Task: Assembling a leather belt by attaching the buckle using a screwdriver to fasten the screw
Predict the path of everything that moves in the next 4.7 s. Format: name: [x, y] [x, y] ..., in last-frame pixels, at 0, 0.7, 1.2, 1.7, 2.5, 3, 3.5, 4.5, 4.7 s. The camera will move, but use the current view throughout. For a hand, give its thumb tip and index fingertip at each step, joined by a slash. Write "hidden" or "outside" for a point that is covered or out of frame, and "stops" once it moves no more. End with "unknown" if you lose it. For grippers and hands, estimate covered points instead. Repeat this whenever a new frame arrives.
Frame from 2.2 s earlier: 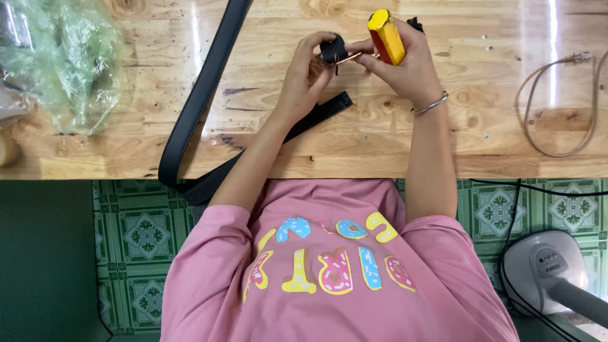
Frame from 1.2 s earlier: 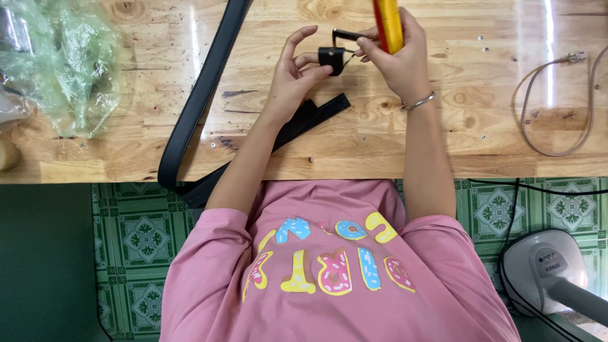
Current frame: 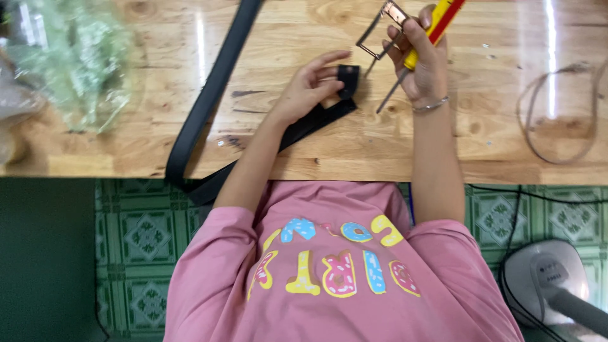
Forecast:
yellow and red screwdriver: [424, 43] [414, 45] [419, 43] [406, 47] [407, 46] [408, 46] [430, 40] [401, 40] [384, 42]
metal pin buckle: [382, 30] [370, 32] [375, 31] [358, 38] [359, 37] [358, 41] [385, 20] [339, 32] [329, 35]
small black leather tab: [348, 81] [351, 76] [351, 76] [350, 79] [338, 67] [345, 71] [341, 71] [324, 73] [323, 75]
left hand: [343, 86]/[348, 54] [345, 90]/[355, 59] [345, 89]/[354, 58] [348, 92]/[353, 59] [334, 67]/[335, 61] [343, 74]/[348, 62] [337, 70]/[337, 48] [322, 60]/[342, 53] [320, 58]/[341, 50]
right hand: [406, 23]/[423, 27] [394, 23]/[411, 29] [401, 21]/[417, 29] [380, 32]/[398, 35] [379, 29]/[398, 33] [378, 32]/[398, 30] [409, 19]/[428, 23] [360, 35]/[382, 40] [346, 38]/[360, 36]

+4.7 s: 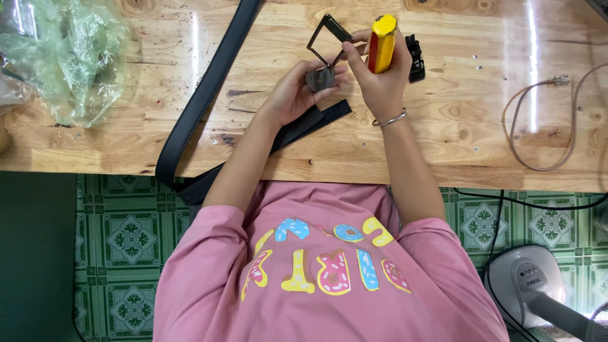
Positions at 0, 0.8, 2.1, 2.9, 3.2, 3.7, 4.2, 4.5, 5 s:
yellow and red screwdriver: [381, 49] [370, 50] [377, 43] [397, 46] [387, 50] [375, 54] [390, 51] [394, 46] [471, 40]
metal pin buckle: [329, 40] [325, 40] [330, 40] [347, 46] [337, 52] [336, 50] [348, 47] [354, 48] [345, 63]
small black leather tab: [320, 79] [317, 74] [321, 50] [334, 67] [324, 74] [323, 76] [327, 66] [327, 59] [325, 64]
left hand: [318, 62]/[338, 56] [311, 58]/[335, 52] [316, 61]/[317, 49] [315, 76]/[327, 60] [330, 70]/[323, 81] [327, 64]/[316, 83] [329, 69]/[329, 71] [324, 62]/[321, 58] [323, 63]/[325, 52]
right hand: [345, 44]/[359, 42] [339, 43]/[351, 40] [343, 45]/[362, 38] [366, 37]/[383, 40] [353, 46]/[370, 45] [354, 53]/[363, 46] [355, 40]/[378, 43] [357, 43]/[380, 42] [440, 47]/[458, 35]

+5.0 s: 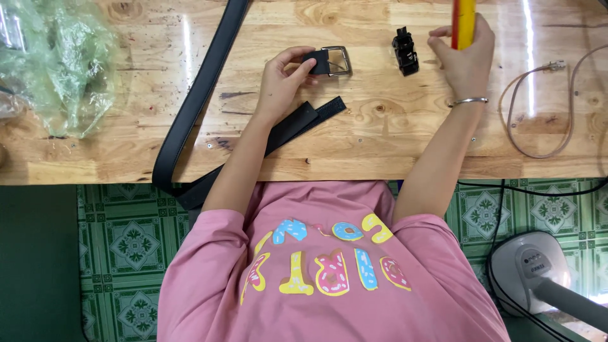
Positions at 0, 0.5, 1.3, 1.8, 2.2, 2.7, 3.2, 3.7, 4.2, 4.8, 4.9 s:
yellow and red screwdriver: [463, 30] [429, 36] [425, 38] [436, 41] [436, 40] [437, 40] [443, 36] [435, 35] [426, 33] stops
metal pin buckle: [336, 61] [345, 71] [349, 74] [345, 71] [344, 71] [345, 71] [344, 72] [345, 72] [349, 76] [350, 82] [350, 81]
small black leather tab: [316, 63] [324, 69] [327, 69] [324, 67] [323, 67] [323, 68] [323, 68] [325, 68] [328, 71] stops
left hand: [314, 61]/[315, 50] [317, 65]/[319, 51] [321, 70]/[324, 56] [317, 68]/[319, 54] [316, 68]/[318, 54] [316, 67]/[318, 54] [316, 67]/[319, 54] [316, 68]/[319, 55] [321, 73]/[326, 58] [315, 68]/[327, 64] [321, 75]/[326, 62]
right hand: [432, 39]/[449, 26] [413, 52]/[425, 41] [413, 48]/[425, 45] [416, 35]/[435, 46] [417, 34]/[433, 43] [418, 36]/[434, 51] [426, 26]/[432, 33] [421, 41]/[429, 34] [416, 51]/[428, 44] [418, 46]/[429, 43] [420, 42]/[430, 42]

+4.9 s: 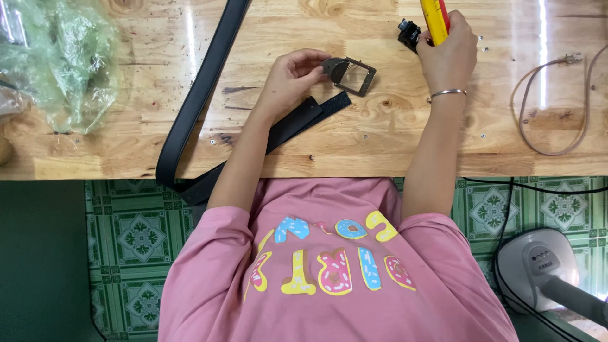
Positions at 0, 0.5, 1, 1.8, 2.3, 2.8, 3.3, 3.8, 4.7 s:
yellow and red screwdriver: [437, 27] [350, 34] [331, 33] [332, 33] [338, 32] [351, 42] [353, 45] [346, 48] [311, 65]
metal pin buckle: [355, 77] [355, 85] [352, 88] [349, 92] [347, 93] [347, 91] [350, 93] [351, 96] [337, 103]
small black leather tab: [334, 68] [337, 73] [335, 75] [333, 76] [332, 78] [330, 77] [333, 80] [328, 84] [313, 105]
left hand: [325, 70]/[331, 57] [326, 72]/[332, 64] [330, 73]/[328, 65] [329, 71]/[327, 65] [328, 73]/[326, 66] [326, 72]/[327, 64] [325, 65]/[324, 54] [305, 114]/[304, 103] [305, 109]/[300, 101]
right hand: [429, 35]/[439, 35] [348, 58]/[342, 51] [337, 63]/[339, 51] [330, 66]/[337, 53] [328, 66]/[333, 50] [329, 74]/[338, 58] [328, 71]/[340, 60] [325, 80]/[336, 65] [310, 95]/[319, 80]

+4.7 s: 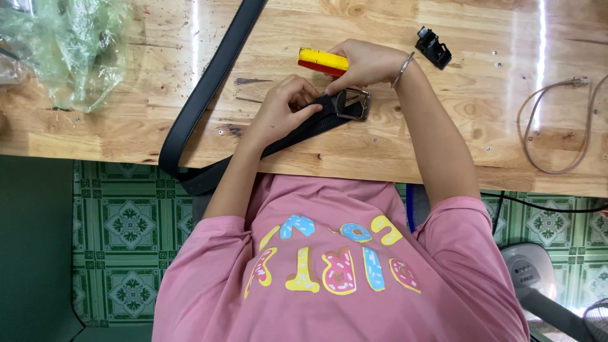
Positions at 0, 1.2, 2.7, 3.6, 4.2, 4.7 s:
yellow and red screwdriver: [330, 64] [350, 71] [494, 17] [487, 22] [385, 112] [380, 119]
left hand: [320, 107]/[316, 98] [320, 105]/[324, 97] [321, 105]/[324, 89] [322, 102]/[327, 88] [316, 89]/[325, 89] [317, 90]/[325, 90]
right hand: [326, 94]/[336, 79] [333, 103]/[352, 84] outside/[491, 11] outside/[519, 26] [384, 118]/[384, 99] [379, 124]/[377, 107]

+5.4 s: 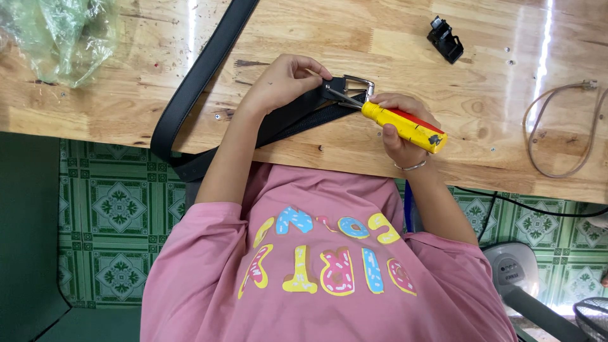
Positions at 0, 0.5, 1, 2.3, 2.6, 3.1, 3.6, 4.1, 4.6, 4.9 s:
yellow and red screwdriver: [388, 118] [383, 122] [398, 116] [390, 118] [391, 104] [362, 53] [370, 50] [387, 44] [378, 41] [373, 63]
metal pin buckle: [357, 92] [357, 93] [357, 95] [355, 96] [354, 96] [353, 97] [354, 101] [356, 101] [355, 101] [353, 105]
small silver screw: [327, 86] [327, 90] [334, 88] [326, 91] [326, 92] [323, 93] [327, 100] stops
left hand: [321, 80]/[331, 81] [330, 83]/[330, 83] [332, 87]/[332, 85] [327, 89]/[328, 86] [327, 90]/[329, 88] [318, 89]/[327, 91] stops
right hand: [387, 121]/[385, 106] [377, 127]/[375, 109] [401, 120]/[398, 103] [392, 119]/[390, 104] [386, 101]/[391, 88] [383, 60]/[382, 7] [352, 43]/[384, 13] [396, 40]/outside [357, 47]/[360, 25] [351, 85]/[358, 53]

